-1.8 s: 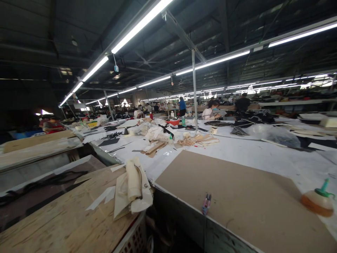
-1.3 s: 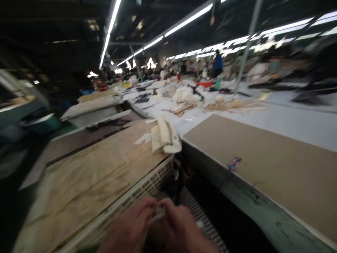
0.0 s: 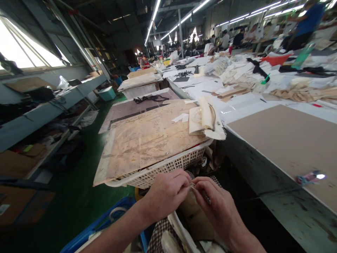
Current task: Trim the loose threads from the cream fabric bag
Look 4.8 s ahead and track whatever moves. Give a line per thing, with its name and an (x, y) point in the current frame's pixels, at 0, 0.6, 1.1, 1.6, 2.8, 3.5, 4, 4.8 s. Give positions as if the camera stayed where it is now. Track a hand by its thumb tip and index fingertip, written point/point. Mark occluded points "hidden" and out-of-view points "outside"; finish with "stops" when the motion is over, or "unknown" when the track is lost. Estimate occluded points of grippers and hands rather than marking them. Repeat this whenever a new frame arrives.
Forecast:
cream fabric bag: (192, 225) (191, 231) (193, 235) (191, 229) (185, 218) (184, 214) (182, 219) (184, 220)
left hand: (186, 185)/(186, 192) (184, 189)/(180, 189) (187, 193)/(179, 180) (179, 212)/(176, 195) (176, 183)/(176, 184) (170, 183)/(173, 187) (169, 188)/(171, 193) (174, 184)/(176, 189)
right hand: (197, 191)/(196, 195) (194, 192)/(199, 199) (188, 197)/(184, 182) (186, 189)/(180, 184) (185, 179)/(184, 185) (185, 180)/(183, 185) (186, 181)/(183, 183) (188, 182)/(184, 184)

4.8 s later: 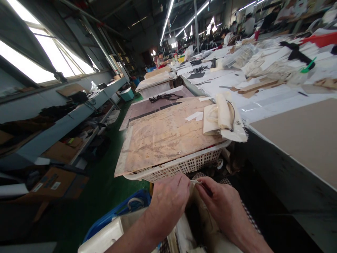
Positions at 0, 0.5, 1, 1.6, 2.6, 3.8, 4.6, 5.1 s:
cream fabric bag: (195, 225) (195, 228) (195, 225) (199, 220) (202, 223) stops
left hand: (185, 186)/(187, 191) (182, 187)/(186, 192) (181, 189)/(185, 193) (184, 186)/(186, 188) (188, 186)/(189, 187) (188, 189)/(191, 188) (194, 188)/(194, 192) (193, 189)/(194, 193)
right hand: (200, 186)/(196, 186) (200, 187)/(196, 190) (200, 184)/(194, 187) (201, 186)/(194, 183) (202, 186)/(199, 186) (203, 188)/(202, 193) (205, 189)/(200, 190) (202, 188)/(202, 192)

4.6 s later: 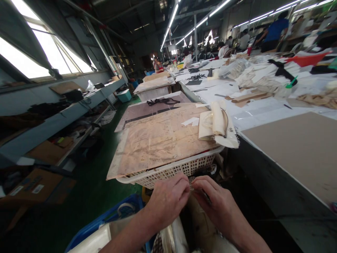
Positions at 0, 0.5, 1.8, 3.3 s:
cream fabric bag: (193, 228) (192, 227) (190, 223) (185, 231)
left hand: (187, 191)/(187, 195) (187, 192)/(188, 196) (181, 189)/(186, 194) (181, 193)/(182, 201)
right hand: (198, 192)/(193, 193) (196, 191)/(195, 196) (189, 185)/(193, 179) (183, 197)/(173, 189)

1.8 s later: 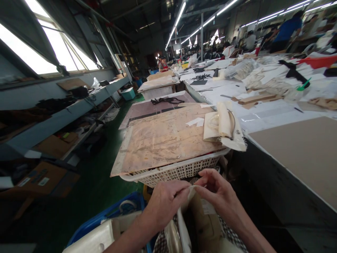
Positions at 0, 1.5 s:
cream fabric bag: (197, 226) (193, 235)
left hand: (188, 191)/(193, 196) (188, 195)/(189, 203)
right hand: (196, 187)/(200, 181) (190, 199)/(179, 190)

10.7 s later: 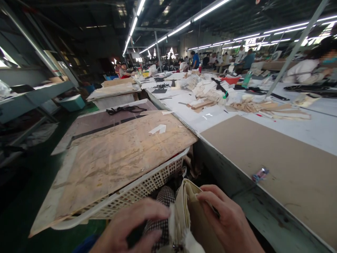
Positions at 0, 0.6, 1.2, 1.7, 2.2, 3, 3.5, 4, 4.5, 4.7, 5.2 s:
cream fabric bag: (190, 220) (194, 229) (195, 233) (196, 232) (196, 231) (197, 229) (196, 229) (194, 229) outside outside outside
right hand: (208, 203)/(199, 201) (206, 208)/(199, 209) (205, 211)/(199, 210) (207, 213)/(201, 212) (205, 212)/(208, 216) (202, 213)/(210, 214) (203, 212)/(208, 215) (202, 213)/(207, 217) outside/(216, 215) outside/(228, 247) outside

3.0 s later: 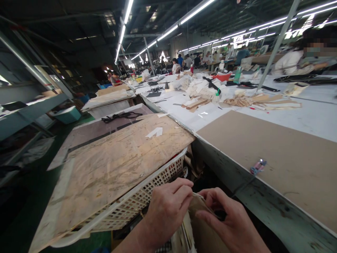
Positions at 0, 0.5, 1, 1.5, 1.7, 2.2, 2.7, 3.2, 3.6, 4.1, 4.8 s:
cream fabric bag: (196, 228) (196, 229) (193, 229) outside outside outside outside outside outside outside outside
left hand: (188, 194)/(192, 200) (186, 198)/(189, 204) (183, 198)/(186, 203) (195, 203)/(199, 206) (196, 203)/(198, 204) (186, 209)/(187, 213) (182, 217)/(183, 214) (184, 216)/(187, 213) (183, 214)/(186, 211) (187, 213)/(188, 209) (200, 232)/(200, 225)
right hand: (201, 211)/(208, 212) (202, 210)/(208, 213) (200, 212)/(206, 215) outside/(216, 212) outside/(230, 243) outside outside outside (202, 245)/(185, 229) (186, 211)/(196, 236) outside/(201, 208)

